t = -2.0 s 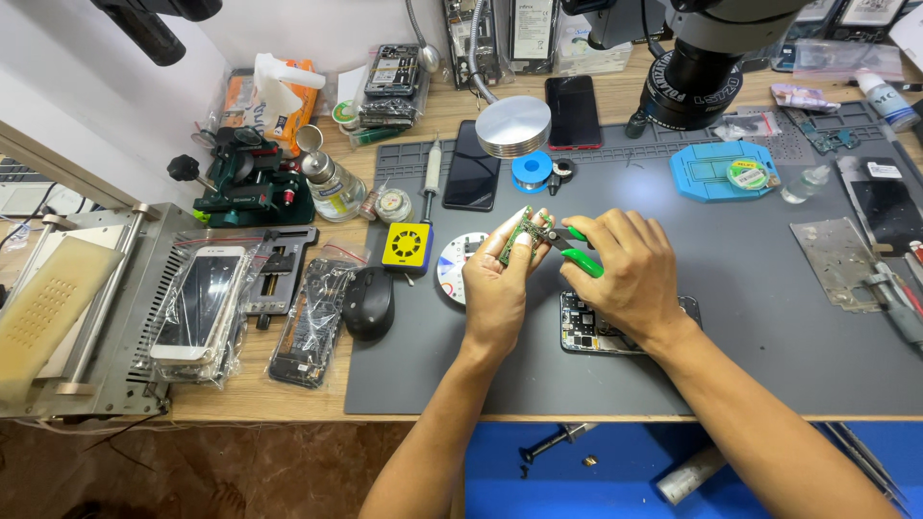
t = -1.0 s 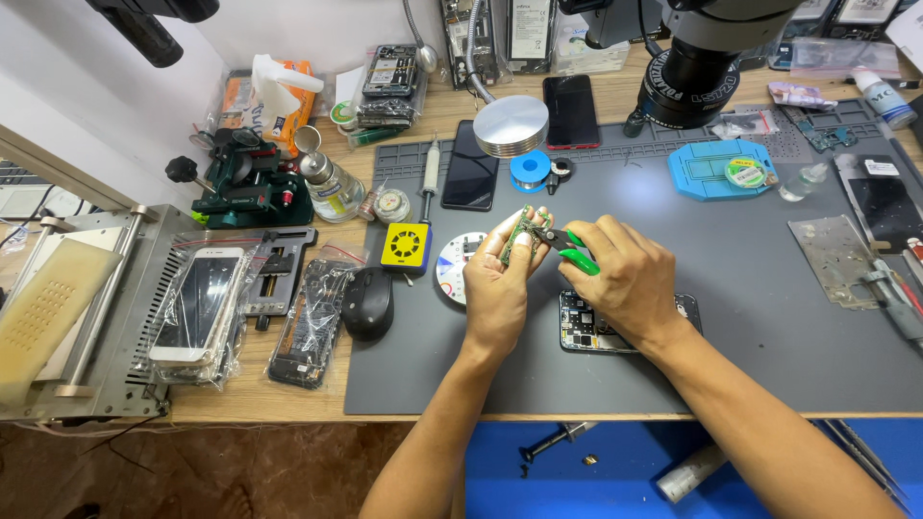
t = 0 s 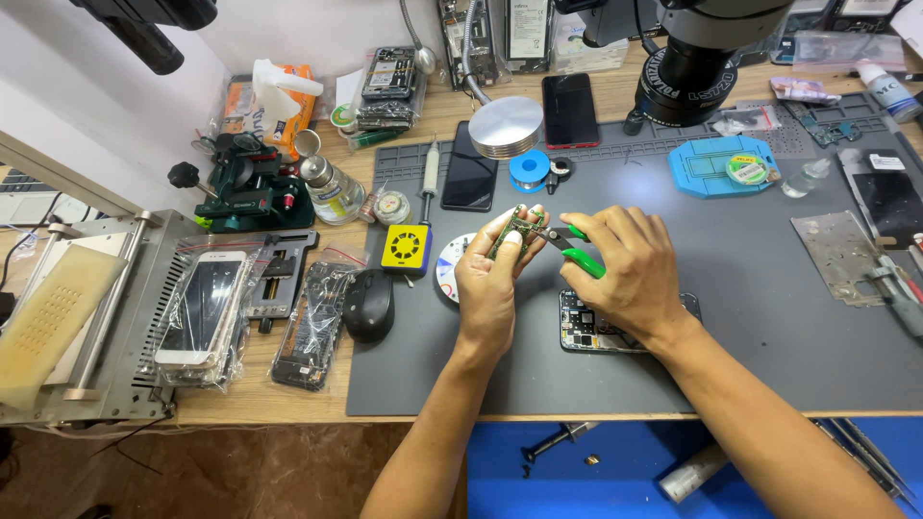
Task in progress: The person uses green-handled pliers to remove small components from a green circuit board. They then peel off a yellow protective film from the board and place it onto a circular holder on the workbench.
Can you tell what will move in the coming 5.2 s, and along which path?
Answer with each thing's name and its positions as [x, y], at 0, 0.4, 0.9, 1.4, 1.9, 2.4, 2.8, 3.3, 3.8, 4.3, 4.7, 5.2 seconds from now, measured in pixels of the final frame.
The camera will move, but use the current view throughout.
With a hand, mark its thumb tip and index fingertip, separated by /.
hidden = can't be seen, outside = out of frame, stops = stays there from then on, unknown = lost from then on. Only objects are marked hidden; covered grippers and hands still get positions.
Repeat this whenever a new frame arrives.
green circuit board: [515, 232] [520, 231] [518, 231] [530, 228] [529, 230] [530, 232] [527, 229] [530, 231] stops

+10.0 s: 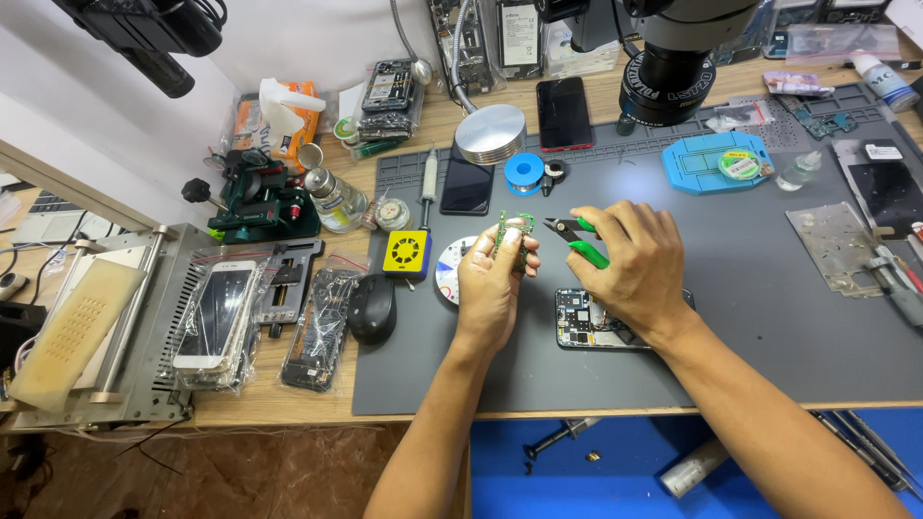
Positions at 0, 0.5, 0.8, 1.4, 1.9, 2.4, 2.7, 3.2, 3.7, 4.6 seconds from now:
left hand: [517, 232]/[523, 221] [514, 235]/[522, 224] [514, 236]/[522, 223] [512, 235]/[517, 225] [513, 237]/[517, 222] [512, 232]/[522, 222] [513, 234]/[522, 223] [522, 240]/[530, 211] [521, 241]/[524, 213] [536, 249]/[525, 207]

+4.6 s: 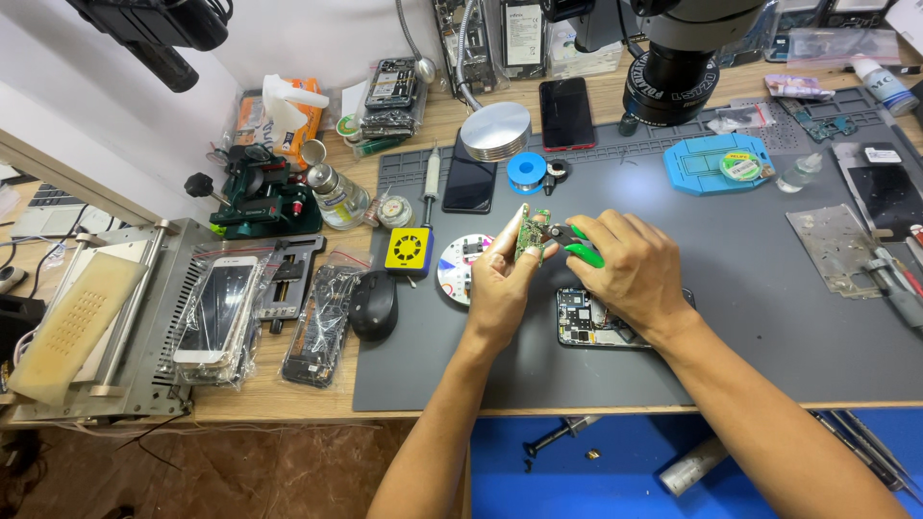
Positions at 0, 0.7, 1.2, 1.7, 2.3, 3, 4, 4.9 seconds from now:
left hand: [538, 247]/[527, 206] [522, 238]/[530, 208] [528, 235]/[531, 207] [531, 236]/[534, 210] [516, 241]/[518, 214] [528, 237]/[516, 227] [529, 246]/[523, 216] [530, 246]/[527, 216]

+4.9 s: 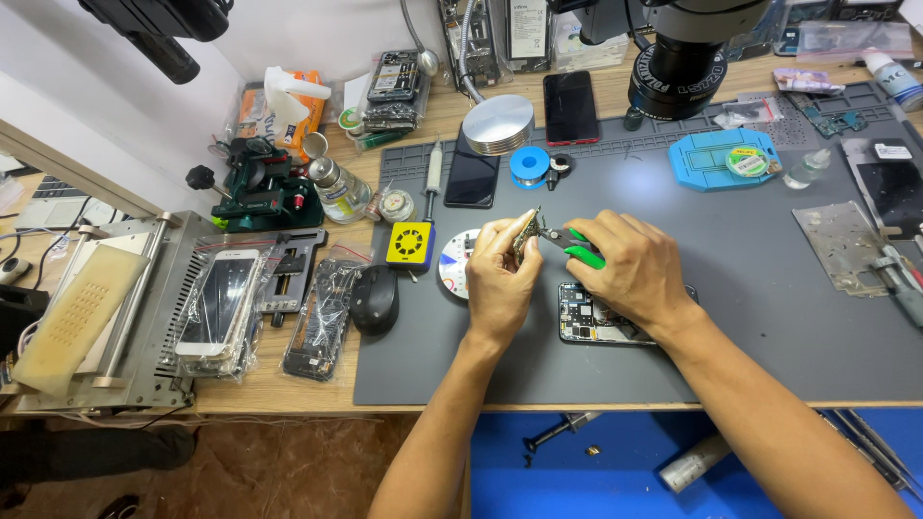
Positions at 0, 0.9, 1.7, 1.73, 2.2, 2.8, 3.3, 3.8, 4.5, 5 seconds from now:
green circuit board: [526, 236] [527, 236] [532, 231] [532, 231] [520, 236] [548, 248] [523, 228] [550, 230] [564, 227] [557, 215]
green-handled pliers: [578, 245] [578, 246] [570, 253] [570, 253] [597, 226] [587, 246] [594, 244] [605, 230] [623, 216] [592, 243]
left hand: [532, 242]/[530, 212] [534, 243]/[530, 213] [533, 237]/[540, 232] [533, 237]/[540, 231] [513, 228]/[515, 222] [553, 242]/[555, 232] [518, 234]/[501, 208] [542, 234]/[526, 225] [558, 247]/[546, 202] [561, 253]/[539, 211]
right hand: [562, 254]/[575, 232] [561, 255]/[575, 235] [563, 259]/[574, 241] [563, 258]/[574, 240] [585, 234]/[596, 211] [570, 247]/[576, 240] [603, 263]/[596, 238] [576, 244]/[573, 220] [592, 231]/[592, 207] [588, 251]/[583, 235]

